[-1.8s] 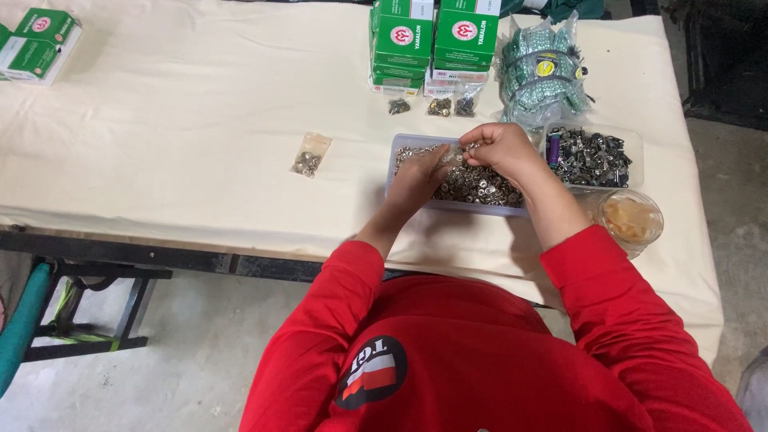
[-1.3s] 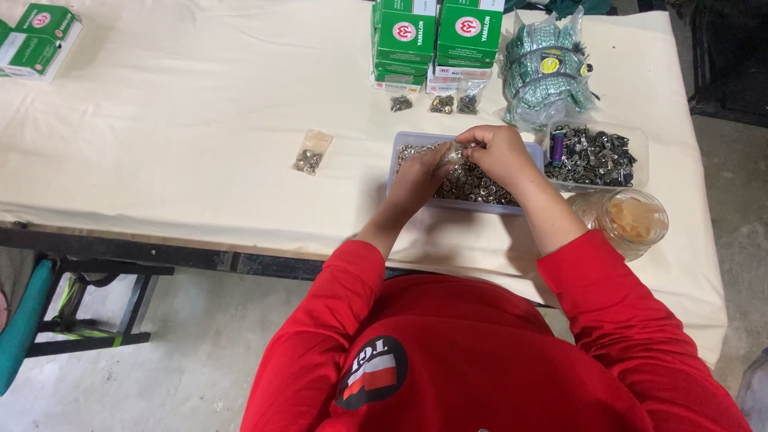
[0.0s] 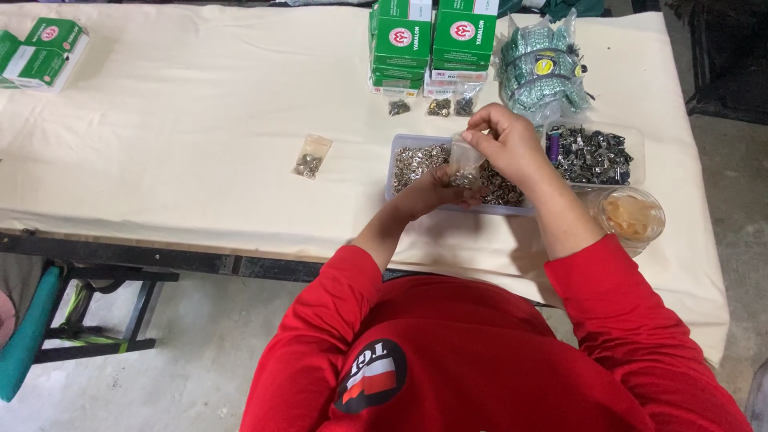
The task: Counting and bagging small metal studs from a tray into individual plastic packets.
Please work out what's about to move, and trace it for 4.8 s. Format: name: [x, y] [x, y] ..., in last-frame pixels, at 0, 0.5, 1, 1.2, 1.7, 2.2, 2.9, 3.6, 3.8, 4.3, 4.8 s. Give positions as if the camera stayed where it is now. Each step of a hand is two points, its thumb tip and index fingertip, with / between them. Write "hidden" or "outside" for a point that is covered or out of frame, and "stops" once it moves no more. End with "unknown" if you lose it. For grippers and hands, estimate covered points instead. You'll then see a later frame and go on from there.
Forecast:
small clear plastic packet: [466, 162] [455, 174] [348, 150] [317, 152] [319, 154] stops
small clear plastic packet: hidden hidden hidden hidden hidden hidden [633, 200] [519, 178] [480, 173] [468, 169] [461, 179]
small clear packet of studs: [312, 157] [312, 157] [312, 157] [297, 149] stops
left hand: [472, 194]/[481, 179] [466, 194]/[467, 186] [356, 152]/[356, 144] [319, 160]/[315, 160] [347, 150]/[319, 121] [415, 160]/[405, 124] [470, 204]/[477, 180] [517, 208]/[515, 171] [469, 171]/[474, 168] [456, 159]/[463, 155] [454, 160]/[472, 157]
right hand: [469, 137]/[469, 123] [455, 165]/[461, 170] [512, 183]/[508, 170] [585, 181]/[584, 175] [627, 209]/[627, 202] [670, 199]/[671, 195] [598, 256]/[603, 208] [507, 193]/[521, 163] [484, 197]/[493, 174] [484, 199]/[491, 190] [482, 202]/[469, 201]

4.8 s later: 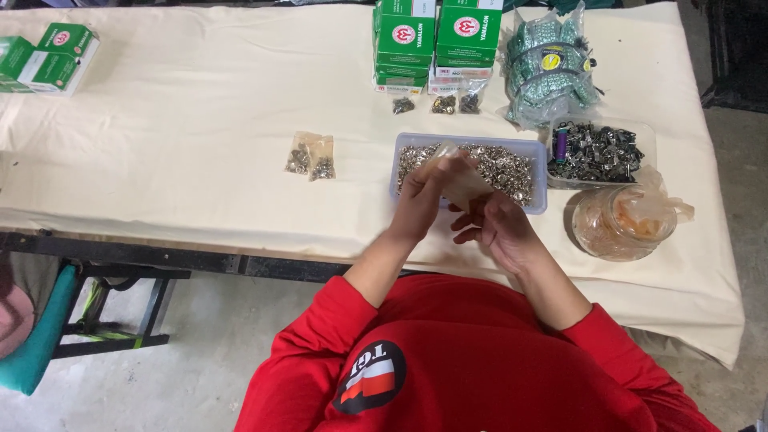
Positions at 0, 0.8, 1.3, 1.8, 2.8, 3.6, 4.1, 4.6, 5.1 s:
small clear plastic packet: [461, 179] [460, 203] [455, 248] [438, 262] [453, 225] [427, 162] [442, 163] stops
left hand: [453, 160]/[472, 157] [467, 202]/[468, 196] [463, 256]/[466, 243] [455, 262]/[467, 240] [456, 239]/[468, 225] [447, 178]/[434, 138] [452, 174]/[448, 144] stops
right hand: [483, 202]/[471, 200] [474, 211]/[466, 199] [459, 254]/[446, 249] [455, 264]/[453, 261] [461, 237]/[449, 226] [485, 199]/[476, 159] [494, 177]/[488, 166] [497, 159]/[491, 147] [498, 160]/[490, 147]

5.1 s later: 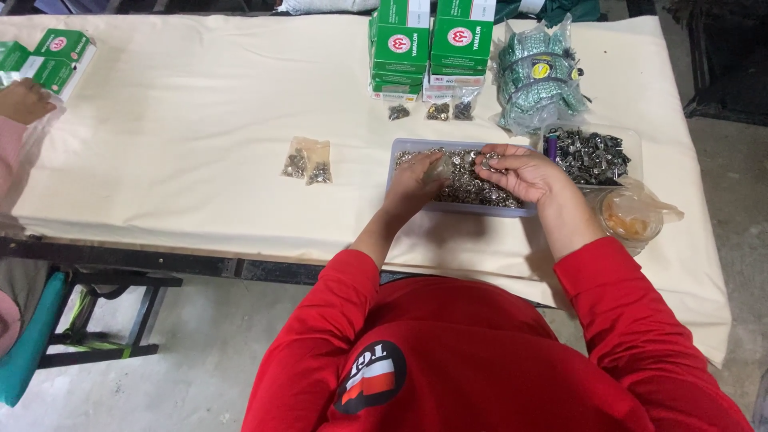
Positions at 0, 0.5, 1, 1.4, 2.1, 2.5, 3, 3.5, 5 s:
right hand: [492, 164]/[484, 150] [460, 159]/[454, 146] [459, 154]/[454, 143] [458, 157]/[452, 145] [458, 165]/[449, 153] stops

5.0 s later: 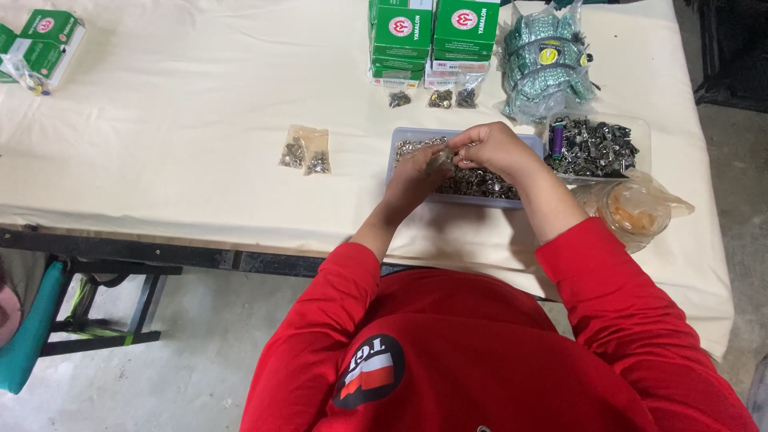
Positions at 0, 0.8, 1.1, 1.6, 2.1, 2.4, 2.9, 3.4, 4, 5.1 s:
right hand: [462, 155]/[451, 143] [461, 155]/[452, 141] [472, 142]/[465, 129] [457, 153]/[447, 145] [469, 145]/[460, 134] [460, 154]/[445, 139] [483, 179]/[473, 169] [488, 156]/[486, 149] [462, 150]/[458, 143] [459, 160]/[448, 158]

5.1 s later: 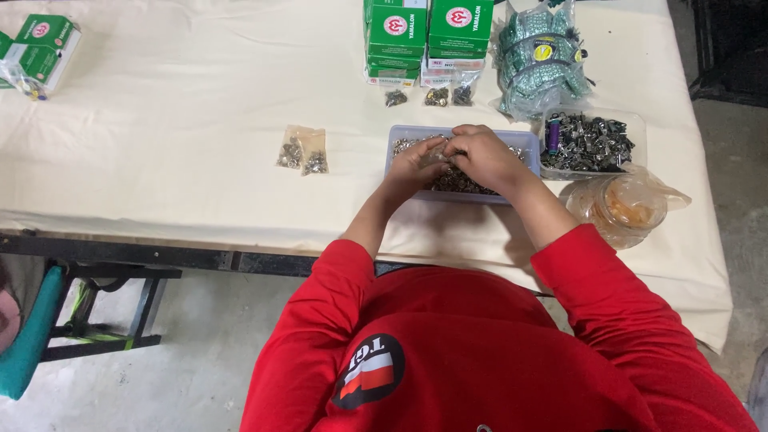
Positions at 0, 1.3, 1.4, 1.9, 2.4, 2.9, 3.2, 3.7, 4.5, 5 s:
small clear plastic packet: [434, 155] [291, 156] [284, 160] stops
small clear plastic packet: hidden hidden [639, 172] [672, 187] [661, 165] [475, 195] [468, 190] [466, 216] [465, 243] [460, 255]
left hand: [450, 167]/[444, 138] [298, 171]/[299, 159] [284, 177]/[285, 169] [272, 169]/[257, 143] [395, 150]/[389, 128] [475, 175]/[495, 179] [475, 188]/[482, 183] [467, 213]/[473, 219] [468, 243]/[479, 222] [465, 270]/[484, 235]
right hand: [456, 157]/[445, 155] [583, 169]/[586, 142] [646, 159]/[648, 142] [659, 194]/[683, 160] [685, 156]/[682, 151] [476, 240]/[473, 231] [506, 204]/[503, 193] [475, 215]/[476, 210] [467, 251]/[457, 245] [462, 253]/[454, 259]

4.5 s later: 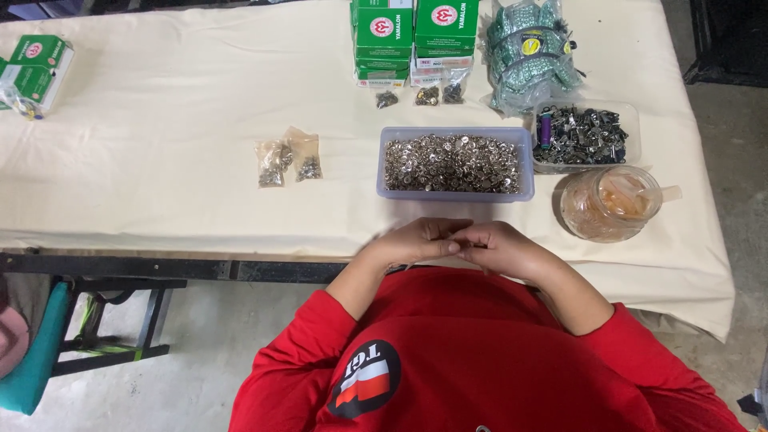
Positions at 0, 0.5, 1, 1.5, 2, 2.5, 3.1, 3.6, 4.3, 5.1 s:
small clear plastic packet: [457, 244] [452, 256] [454, 258] [430, 207] [411, 152] [420, 152] [430, 156] stops
left hand: [459, 244]/[470, 222] [457, 272]/[476, 235] [455, 275]/[468, 251] [438, 221]/[446, 190] [430, 158]/[413, 132] [437, 162]/[425, 133] [442, 170]/[432, 140] [444, 171]/[438, 142] stops
right hand: [460, 252]/[449, 246] [453, 255]/[446, 261] [448, 264]/[432, 262] [479, 182]/[465, 171] [455, 180]/[441, 161] [480, 151]/[474, 136] [482, 147]/[474, 132] [453, 149]/[445, 136] stops

